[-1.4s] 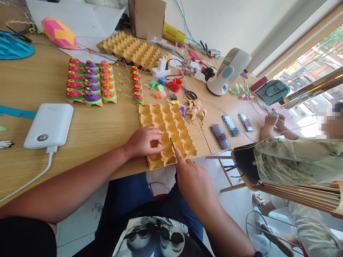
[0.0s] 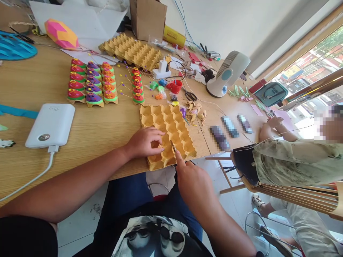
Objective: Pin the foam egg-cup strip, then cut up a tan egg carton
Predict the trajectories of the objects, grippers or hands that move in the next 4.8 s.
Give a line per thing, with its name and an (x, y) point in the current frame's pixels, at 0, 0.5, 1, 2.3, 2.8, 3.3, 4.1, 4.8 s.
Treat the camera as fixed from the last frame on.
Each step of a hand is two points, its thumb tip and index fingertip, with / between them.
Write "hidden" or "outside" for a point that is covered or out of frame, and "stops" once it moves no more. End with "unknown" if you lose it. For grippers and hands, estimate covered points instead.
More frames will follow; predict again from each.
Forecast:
craft knife: (174, 148) (174, 148) (173, 146) (175, 150) (177, 155) (178, 151) (177, 149) (178, 153)
right hand: (184, 171)/(179, 152) (182, 170)/(179, 151) (183, 169)/(178, 150) (182, 174)/(180, 155) (188, 178)/(183, 159) (189, 169)/(183, 153) (187, 170)/(181, 152) (190, 174)/(182, 155)

